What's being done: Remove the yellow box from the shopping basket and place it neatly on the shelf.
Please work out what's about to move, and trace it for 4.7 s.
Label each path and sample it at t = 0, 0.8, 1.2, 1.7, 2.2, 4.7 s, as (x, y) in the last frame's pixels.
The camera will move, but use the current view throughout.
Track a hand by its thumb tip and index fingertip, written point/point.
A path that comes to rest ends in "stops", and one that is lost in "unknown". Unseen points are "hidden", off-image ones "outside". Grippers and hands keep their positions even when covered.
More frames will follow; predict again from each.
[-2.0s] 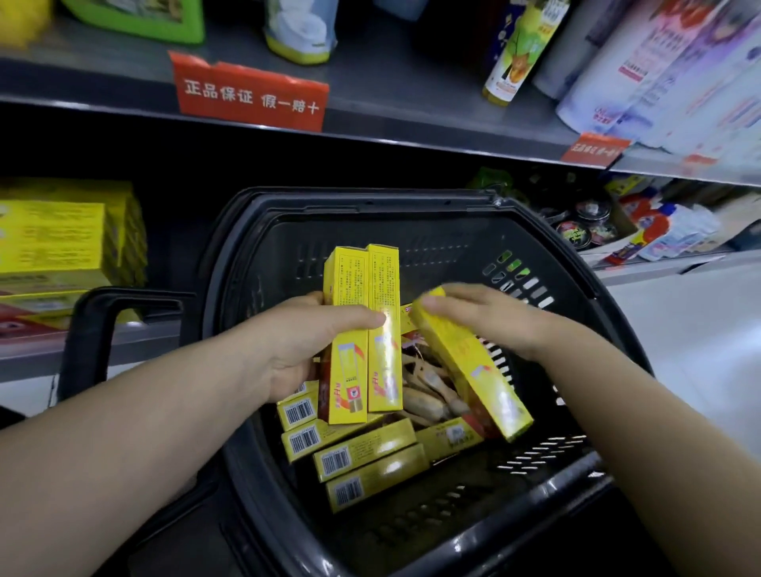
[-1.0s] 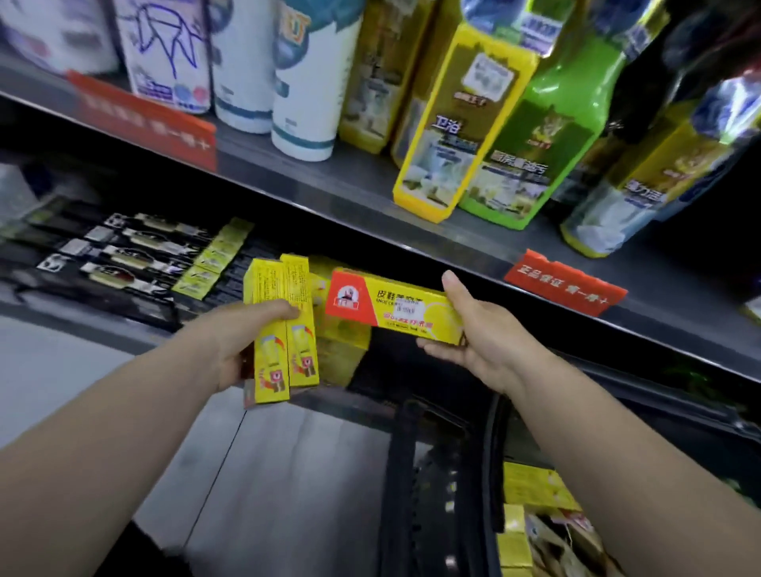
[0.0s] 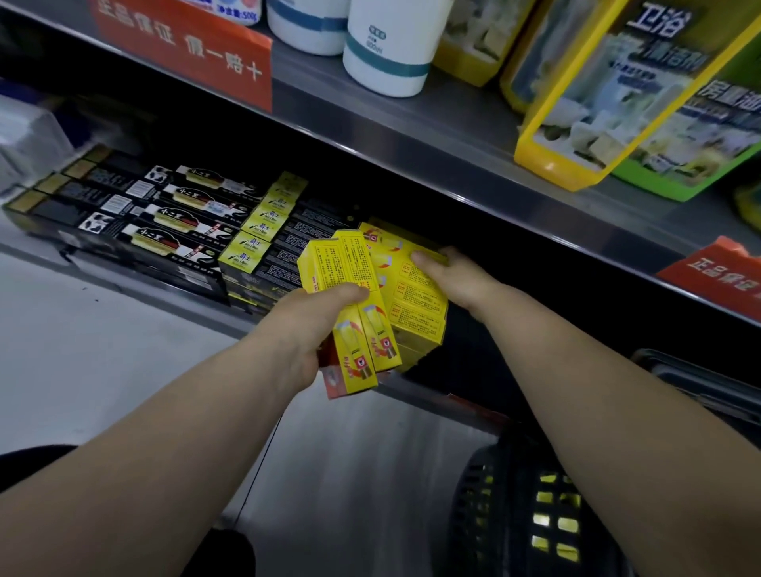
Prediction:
slim yellow box with red end: (369, 303) (401, 323) (438, 229) (401, 227) (393, 229) hidden
slim yellow box with red end: (338, 319) (360, 326) (331, 299) (343, 306) (402, 282) hidden
left hand: (369, 291)/(357, 295) (408, 307)/(401, 311) (364, 257)/(346, 282) (375, 262)/(332, 278) (396, 270)/(356, 228) outside
right hand: (409, 252)/(429, 252) (408, 316)/(392, 243) (455, 250)/(478, 220) (424, 245)/(423, 225) (405, 302)/(415, 267) outside

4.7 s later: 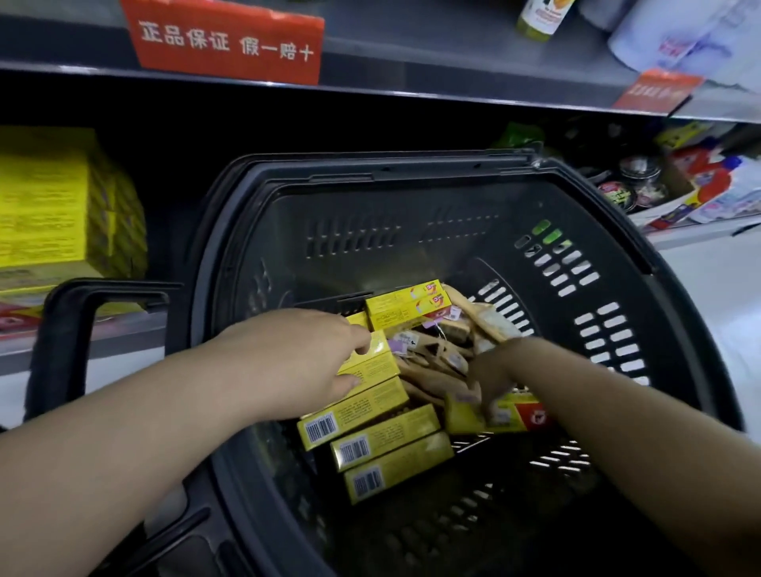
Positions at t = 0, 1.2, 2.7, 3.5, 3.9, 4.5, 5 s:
slim yellow box with red end: (499, 414) (350, 301) (323, 298) (329, 265) (112, 273) outside outside
slim yellow box with red end: (408, 303) (399, 297) (363, 303) (377, 258) (196, 256) outside outside
slim yellow box with red end: hidden (398, 314) (392, 301) (420, 266) (245, 243) outside outside
left hand: (373, 370)/(383, 338) (388, 299)/(371, 300) (367, 312)/(341, 284) (381, 258)/(379, 256) (173, 277)/(230, 264) outside outside
right hand: (486, 416)/(476, 390) (423, 309)/(409, 284) (427, 306)/(417, 281) (417, 278)/(446, 264) (297, 218)/(300, 208) outside outside

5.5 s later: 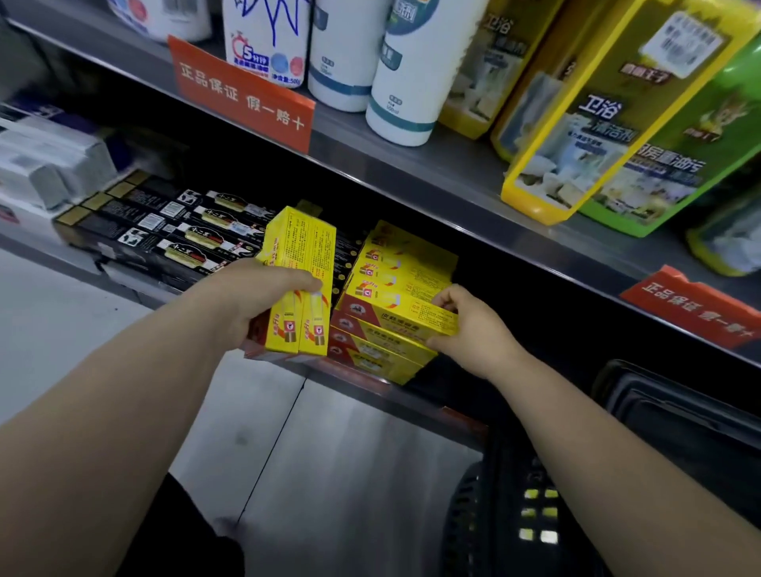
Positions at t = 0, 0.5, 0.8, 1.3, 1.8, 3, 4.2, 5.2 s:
slim yellow box with red end: (283, 283) (307, 283) (334, 300) (311, 281) (331, 284) (410, 253) (409, 263) (409, 263)
slim yellow box with red end: (316, 288) (340, 290) (373, 315) (434, 269) (399, 281) stops
left hand: (324, 287)/(309, 290) (346, 288)/(339, 293) (377, 321)/(377, 309) (341, 248)/(336, 276) (359, 259)/(358, 284) (394, 277)/(338, 229) (401, 269)/(368, 210) (662, 538)/(680, 519)
right hand: (422, 341)/(429, 305) (414, 341)/(415, 291) (380, 346)/(390, 222) (447, 292)/(462, 270) (400, 331)/(419, 273) (429, 272)/(434, 247) (434, 353)/(457, 295) (531, 548)/(542, 480)

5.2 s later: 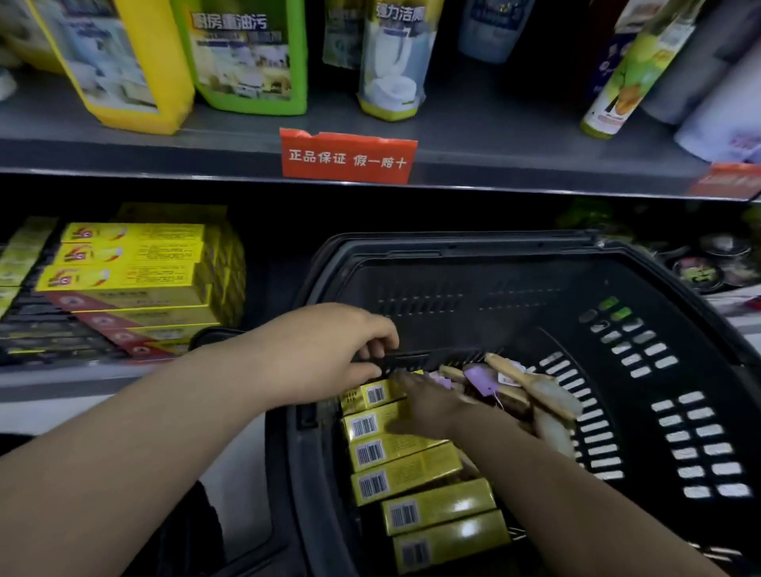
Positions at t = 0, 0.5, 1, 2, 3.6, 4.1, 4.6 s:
yellow box with shoe picture: (372, 394) (399, 410) (426, 359) (396, 322) (285, 332) (146, 353) (133, 354)
yellow box with shoe picture: (380, 420) (380, 420) (380, 420) (500, 361) (339, 315) (206, 362) (190, 367)
yellow box with shoe picture: (396, 446) (396, 446) (396, 446) (396, 446) (401, 317) (173, 292) (160, 294)
black plastic shopping basket: (523, 422) (523, 422) (523, 422) (523, 422) (523, 422) (544, 409) (561, 397)
left hand: (387, 364)/(407, 342) (394, 348)/(407, 343) (427, 328)/(428, 340) (411, 284)/(403, 273) (335, 246)/(357, 286) (108, 238)/(185, 264) (103, 256)/(178, 269)
right hand: (385, 426)/(391, 368) (407, 421)/(383, 377) (447, 427)/(448, 346) (519, 373)/(512, 322) (454, 326)/(452, 264) unknown

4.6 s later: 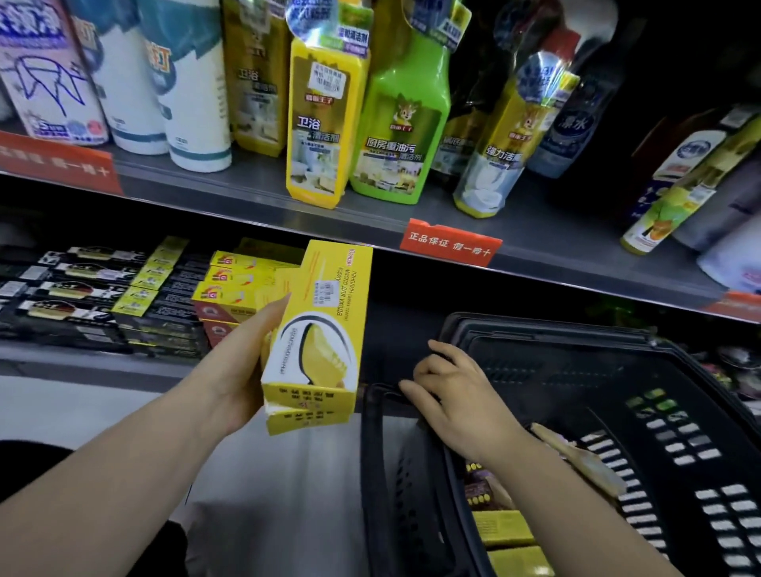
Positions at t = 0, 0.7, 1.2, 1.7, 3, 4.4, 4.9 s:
yellow box with shoe picture: (290, 363) (301, 429) (278, 438) (291, 447) (331, 414) (352, 317) (371, 325)
yellow box with shoe picture: (309, 381) (345, 416) (323, 421) (335, 428) (343, 337) (350, 337) (350, 337)
yellow box with shoe picture: (321, 324) (397, 345) (343, 355) (345, 359) (342, 362) (345, 354) (362, 364)
black plastic shopping basket: (594, 464) (615, 500) stops
left hand: (297, 291)/(323, 305) (330, 368)/(319, 397) (306, 369)/(292, 403) (288, 398)/(295, 410) (313, 387)/(312, 394) (396, 361)/(402, 350) (568, 427)/(573, 416)
right hand: (403, 378)/(403, 393) (388, 342)/(401, 336) (354, 362)/(341, 337) (340, 344)/(362, 340) (368, 379)/(365, 329) (388, 323)/(380, 313) (560, 422)/(547, 416)

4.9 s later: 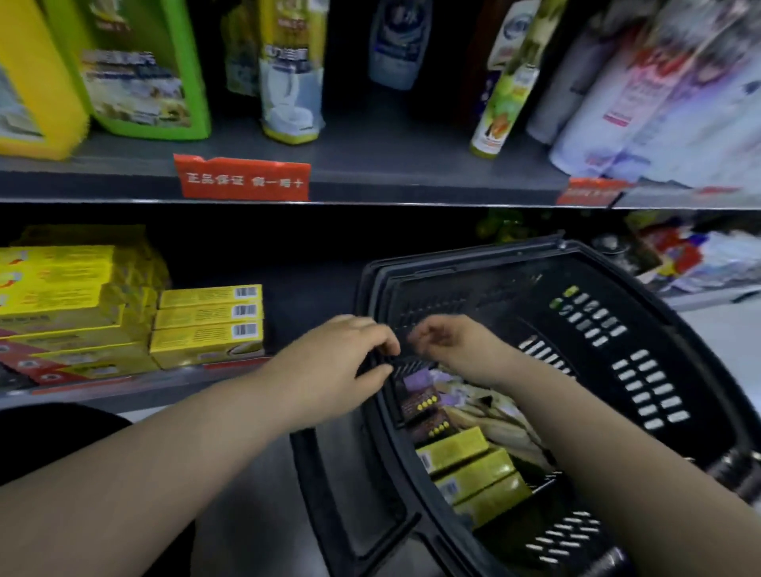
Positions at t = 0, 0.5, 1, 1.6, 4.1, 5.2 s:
yellow box with shoe picture: (452, 450) (436, 462) (435, 443) (464, 352) (463, 395) (163, 405)
yellow box with shoe picture: (474, 476) (474, 476) (474, 476) (474, 476) (417, 334) (226, 350)
yellow box with shoe picture: (492, 502) (492, 502) (492, 502) (492, 502) (455, 328) (230, 270)
left hand: (400, 358)/(409, 343) (446, 387)/(445, 385) (438, 385)/(439, 381) (450, 335)/(454, 342) (474, 318)/(437, 307) (166, 340)/(180, 347)
right hand: (421, 350)/(410, 346) (433, 445)/(427, 434) (457, 443)/(427, 409) (484, 378)/(485, 327) (462, 375)/(457, 352) (229, 259)/(219, 265)

